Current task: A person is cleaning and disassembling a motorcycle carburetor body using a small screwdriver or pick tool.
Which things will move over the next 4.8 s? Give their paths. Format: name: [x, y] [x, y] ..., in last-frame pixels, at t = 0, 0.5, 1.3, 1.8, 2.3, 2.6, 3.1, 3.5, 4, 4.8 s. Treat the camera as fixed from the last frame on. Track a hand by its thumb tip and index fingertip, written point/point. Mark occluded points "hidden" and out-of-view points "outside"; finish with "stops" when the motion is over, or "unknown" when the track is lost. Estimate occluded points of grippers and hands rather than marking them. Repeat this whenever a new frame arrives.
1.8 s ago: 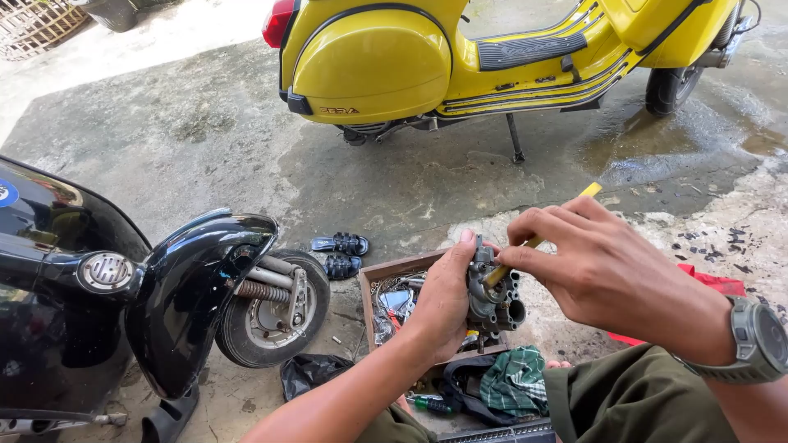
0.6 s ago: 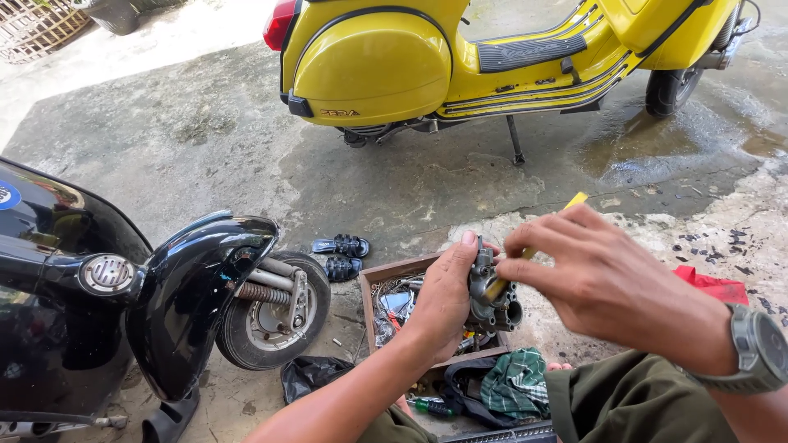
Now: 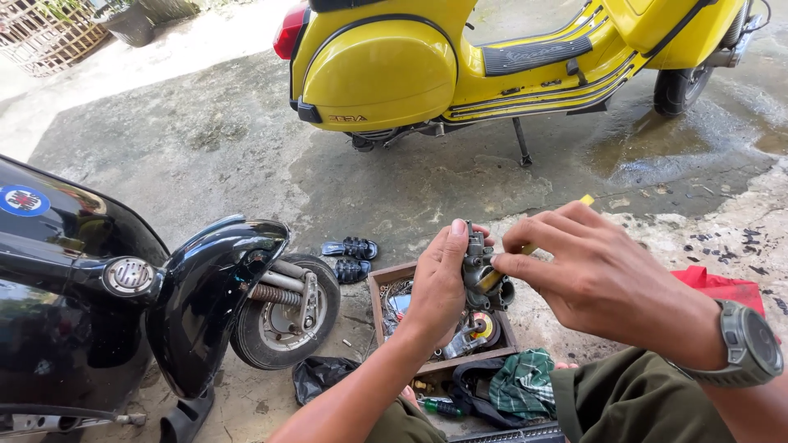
grey metal carburetor body: [483, 273] [473, 269] [476, 286] [487, 294] [483, 294] [481, 294] [469, 295] [459, 297] [457, 298] [460, 304]
yellow-handled cleaning brush: [532, 245] [526, 238] [517, 253] [534, 253] [527, 251] [530, 254] [520, 257] [506, 263] [502, 263] [512, 250]
left hand: [459, 223]/[488, 238] [435, 221]/[474, 227] [428, 247]/[463, 241] [448, 272]/[456, 262] [436, 274]/[447, 269] [436, 272]/[448, 270] [421, 277]/[440, 272] [411, 280]/[433, 272] [410, 281]/[431, 271] [415, 282]/[442, 275]
right hand: [531, 265]/[502, 266] [514, 261]/[494, 258] [503, 269]/[480, 263] [509, 273]/[492, 269] [510, 273]/[490, 275] [514, 275]/[493, 278] [510, 277]/[489, 281] [497, 286]/[475, 291] [500, 285]/[476, 291] [509, 283]/[476, 283]

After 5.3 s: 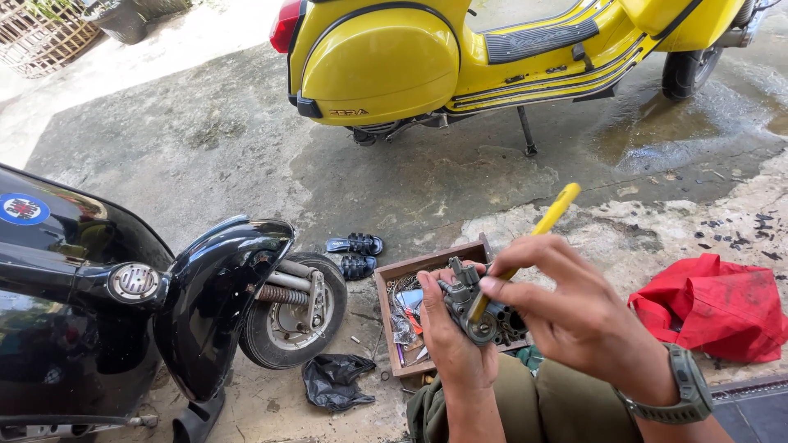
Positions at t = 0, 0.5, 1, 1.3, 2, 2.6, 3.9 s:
grey metal carburetor body: [473, 304] [476, 304] [480, 306] [480, 305] [478, 302] [489, 292] [470, 301]
yellow-handled cleaning brush: [523, 251] [535, 239] [523, 243] [520, 248] [511, 253] [523, 249] [519, 246]
left hand: [420, 281]/[456, 287] [420, 280]/[459, 283] [425, 280]/[460, 266] [427, 281]/[462, 263] [432, 284]/[458, 252] [460, 289]/[477, 242] [420, 290]/[447, 268]
right hand: [512, 291]/[487, 288] [520, 271]/[496, 269] [514, 271]/[490, 271] [510, 276]/[492, 274] [505, 282]/[481, 279] [518, 273]/[495, 272] [514, 275]/[487, 270]

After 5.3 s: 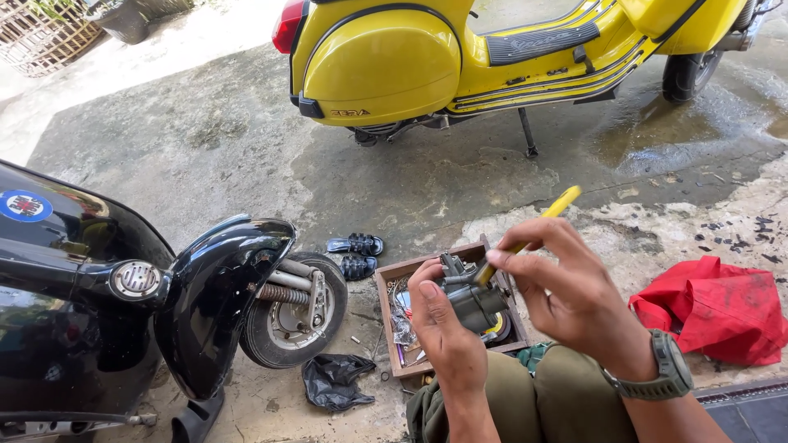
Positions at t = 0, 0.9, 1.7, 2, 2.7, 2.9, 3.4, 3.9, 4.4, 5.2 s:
right hand: [516, 267]/[495, 261] [515, 270]/[496, 264] [510, 275]/[488, 271] [511, 282]/[486, 278] [520, 266]/[496, 261] [512, 279]/[488, 275] [511, 283]/[489, 277] [521, 266]/[497, 262] [516, 275]/[492, 271] [512, 282]/[490, 278]

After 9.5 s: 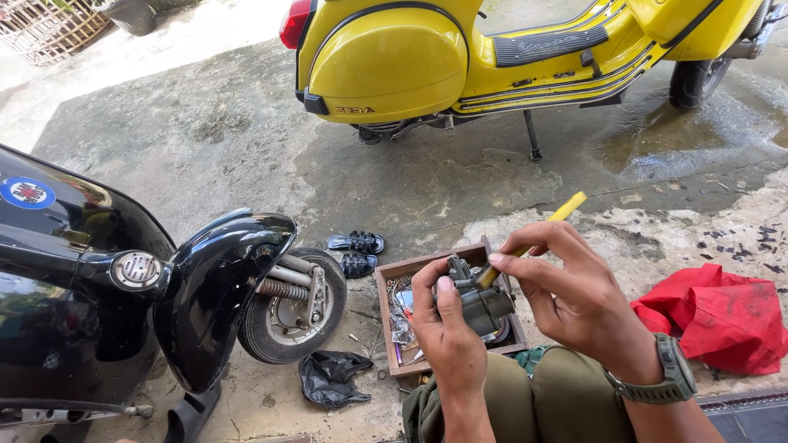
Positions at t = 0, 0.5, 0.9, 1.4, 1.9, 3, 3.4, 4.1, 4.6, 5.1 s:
yellow-handled cleaning brush: [531, 241] [523, 248] [526, 245] [523, 251] [528, 243] [519, 253] [524, 248] stops
right hand: [521, 268]/[495, 263] [514, 279]/[487, 273] [516, 273]/[492, 265] [513, 283]/[489, 279] [517, 272]/[493, 268] [511, 285]/[485, 280] [516, 276]/[492, 272] [521, 272]/[495, 266] [516, 282]/[486, 277] [521, 275]/[494, 272]

